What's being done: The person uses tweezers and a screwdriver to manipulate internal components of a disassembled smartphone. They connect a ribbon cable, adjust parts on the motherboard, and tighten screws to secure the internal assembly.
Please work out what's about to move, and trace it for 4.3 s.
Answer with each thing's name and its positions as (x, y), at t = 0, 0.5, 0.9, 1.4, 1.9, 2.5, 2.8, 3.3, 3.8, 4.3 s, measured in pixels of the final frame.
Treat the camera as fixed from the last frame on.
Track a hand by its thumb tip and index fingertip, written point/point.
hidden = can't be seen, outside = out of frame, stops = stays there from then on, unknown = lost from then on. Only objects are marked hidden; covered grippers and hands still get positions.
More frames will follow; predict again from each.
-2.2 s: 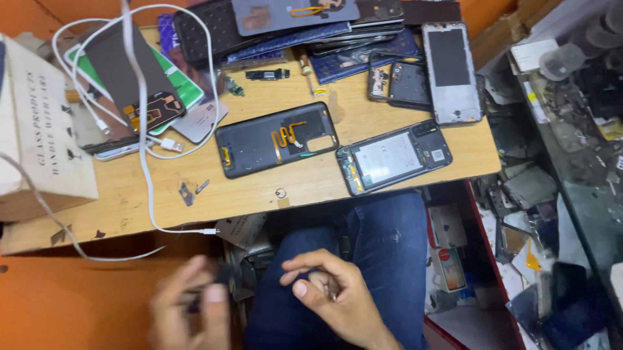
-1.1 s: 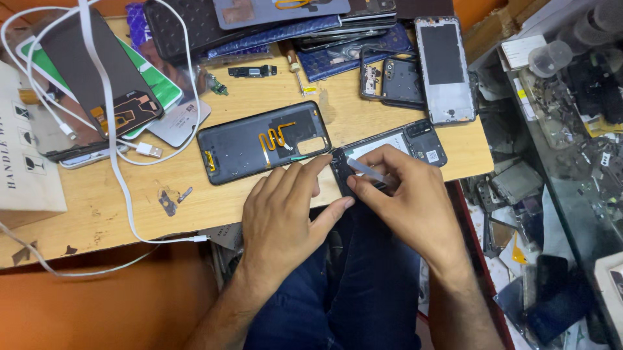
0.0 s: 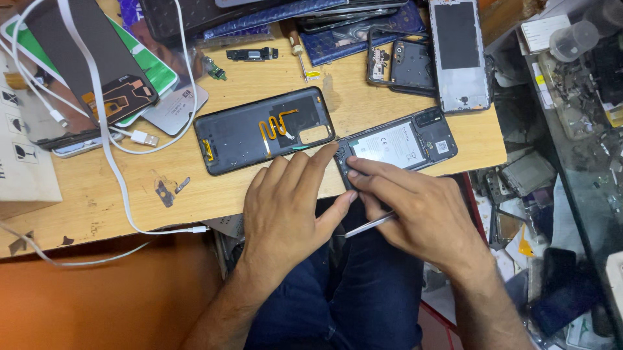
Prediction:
yellow-green screwdriver: hidden hidden hidden hidden hidden hidden outside outside outside (506, 246)
metal tweezers: (372, 224) (367, 224) (357, 225) (401, 106) (349, 95) (361, 93) stops
opened smartphone with exposed battery: (396, 147) (396, 149) (389, 149) (387, 150) (379, 156) (394, 144) (376, 140) (336, 119) (344, 121) (380, 140)
small black speaker cover: (347, 166) (346, 169) (341, 171) (344, 167) (344, 167) (344, 160) (342, 158) (338, 155) stops
black phone back cover with orange ribbon cable: (265, 131) (265, 131) (265, 131) (265, 131) (265, 131) (265, 131) (265, 131) (272, 115) (278, 104) (260, 126)
left hand: (352, 198)/(332, 141) (350, 202)/(337, 145) (341, 195)/(336, 138) (355, 190)/(328, 139) (356, 190)/(334, 140) (352, 183)/(334, 136) (323, 181)/(316, 137) (293, 142)/(288, 114) (295, 135)/(286, 118) (281, 180)/(276, 173)
right hand: (364, 201)/(356, 183) (357, 198)/(352, 180) (348, 200)/(351, 186) (409, 128)/(407, 113) (354, 99)/(347, 84) (360, 186)/(348, 165) (332, 193)/(330, 168) (401, 200)/(406, 193) outside (499, 256)/(505, 244)

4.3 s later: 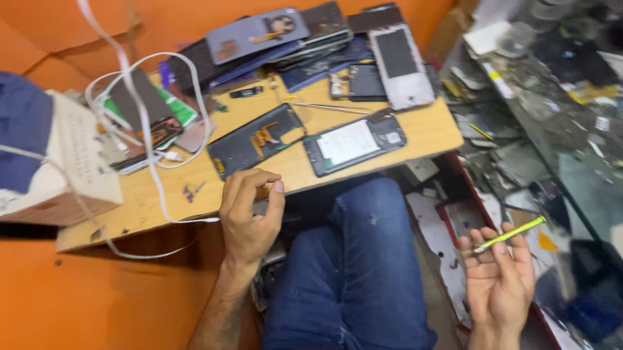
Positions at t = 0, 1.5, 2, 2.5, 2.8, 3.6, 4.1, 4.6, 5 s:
yellow-green screwdriver: (510, 234) (393, 111) (361, 121) (354, 131) (348, 133) (335, 113) (311, 121) (308, 113) (309, 109)
left hand: (275, 182)/(270, 176) (290, 142)/(279, 143) (321, 154)/(311, 144) (322, 154)/(314, 145) (321, 154)/(314, 143) (324, 173)/(317, 162) stops
right hand: (507, 247)/(513, 234) (370, 129)/(399, 93) (345, 138)/(419, 92) (343, 149)/(392, 112) (342, 150)/(383, 113) (332, 136)/(362, 86) (320, 139)/(320, 99) (311, 126)/(311, 88) (311, 130)/(310, 86)

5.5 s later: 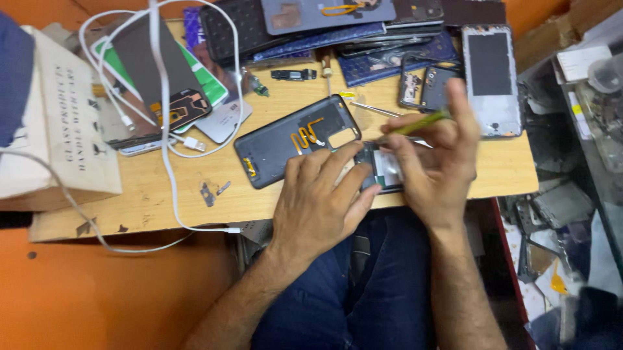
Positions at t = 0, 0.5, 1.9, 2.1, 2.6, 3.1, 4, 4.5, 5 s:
yellow-green screwdriver: (414, 126) (438, 127) (435, 146) (435, 145) (425, 149) (430, 142) (410, 134) (391, 129) (384, 125)
opened smartphone with exposed battery: (399, 163) (416, 166) (416, 166) (416, 166) (416, 166) (416, 166) (414, 166) (413, 163) (410, 162)
left hand: (374, 189)/(364, 168) (274, 170)/(267, 165) (365, 161)/(360, 149) (366, 162)/(359, 148) (364, 161)/(357, 148) (366, 160)/(356, 148) (369, 169)/(360, 140) (369, 174)/(354, 142) (374, 173)/(351, 143)
right hand: (396, 137)/(462, 91) (412, 132)/(496, 100) (402, 151)/(510, 138) (400, 152)/(507, 138) (391, 154)/(488, 136) (399, 149)/(495, 127) (384, 144)/(450, 112) (372, 141)/(416, 106) (371, 133)/(405, 93)

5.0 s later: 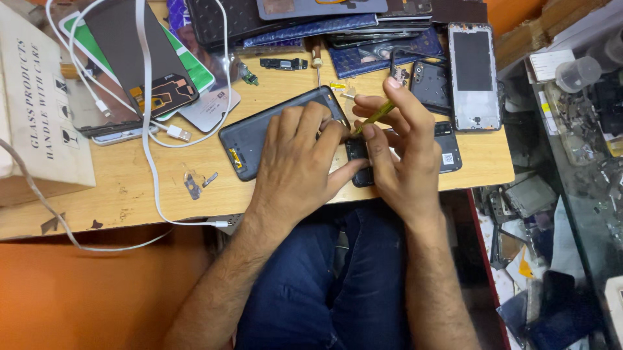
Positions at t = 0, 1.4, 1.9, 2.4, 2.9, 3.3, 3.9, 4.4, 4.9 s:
yellow-green screwdriver: (375, 117) (379, 116) (381, 114) (378, 116) (368, 116) (374, 117) (373, 116) (373, 118) (441, 122)
left hand: (362, 166)/(340, 135) (366, 194)/(350, 155) (364, 194)/(350, 154) stops
right hand: (360, 125)/(397, 85) (357, 126)/(377, 80) (358, 122)/(380, 76) (360, 125)/(376, 82) (354, 124)/(364, 81) (356, 121)/(378, 79) (357, 130)/(378, 84) (354, 130)/(377, 88) (413, 128)/(451, 82)

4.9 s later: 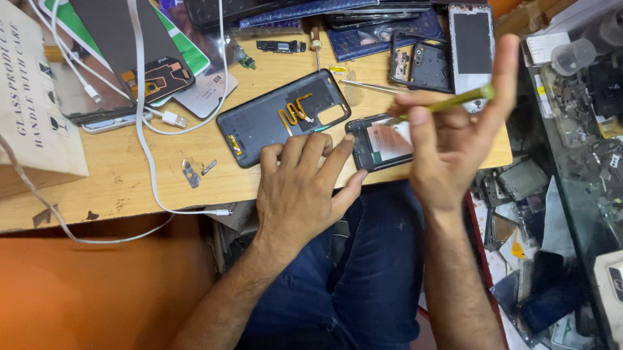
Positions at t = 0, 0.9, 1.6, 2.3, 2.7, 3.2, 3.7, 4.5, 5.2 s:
yellow-green screwdriver: (443, 105) (388, 159) (454, 225) (476, 201) (441, 209) (433, 213) (431, 192) (406, 162) (401, 160)
left hand: (362, 178)/(348, 141) (258, 142)/(253, 135) (264, 141)/(254, 144) (305, 159)/(295, 162) (369, 219)/(365, 205) (369, 219)/(362, 206) (377, 198)/(372, 181) (366, 184)/(365, 167) (361, 192)/(360, 166)
right hand: (414, 112)/(453, 64) (393, 164)/(384, 140) (452, 223)/(464, 207) (442, 207)/(503, 179) (402, 214)/(513, 203) (395, 219)/(500, 211) (399, 195)/(483, 187) (385, 174)/(442, 143) (379, 162)/(420, 133)

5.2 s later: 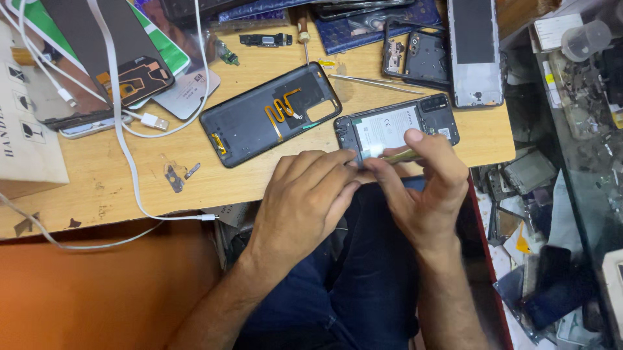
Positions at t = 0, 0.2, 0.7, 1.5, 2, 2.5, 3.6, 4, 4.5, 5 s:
yellow-green screwdriver: (394, 158) (389, 152) (385, 153) (450, 186) (444, 204) (442, 220) (390, 149) (376, 137) (375, 125) (375, 126)
left hand: (355, 191)/(353, 165) (348, 194)/(350, 166) (350, 196)/(349, 167) (242, 149)/(234, 141) (237, 137)/(224, 133) (364, 223)/(355, 211) (354, 172)/(344, 153) (357, 172)/(343, 146) (354, 170)/(338, 140) (355, 172)/(343, 145)
right hand: (373, 160)/(413, 131) (371, 162)/(402, 124) (370, 162)/(391, 129) (422, 184)/(503, 176) (424, 199)/(500, 191) (404, 220)/(524, 219) (370, 159)/(432, 126) (363, 150)/(404, 109) (353, 139)/(391, 96) (356, 137)/(387, 94)

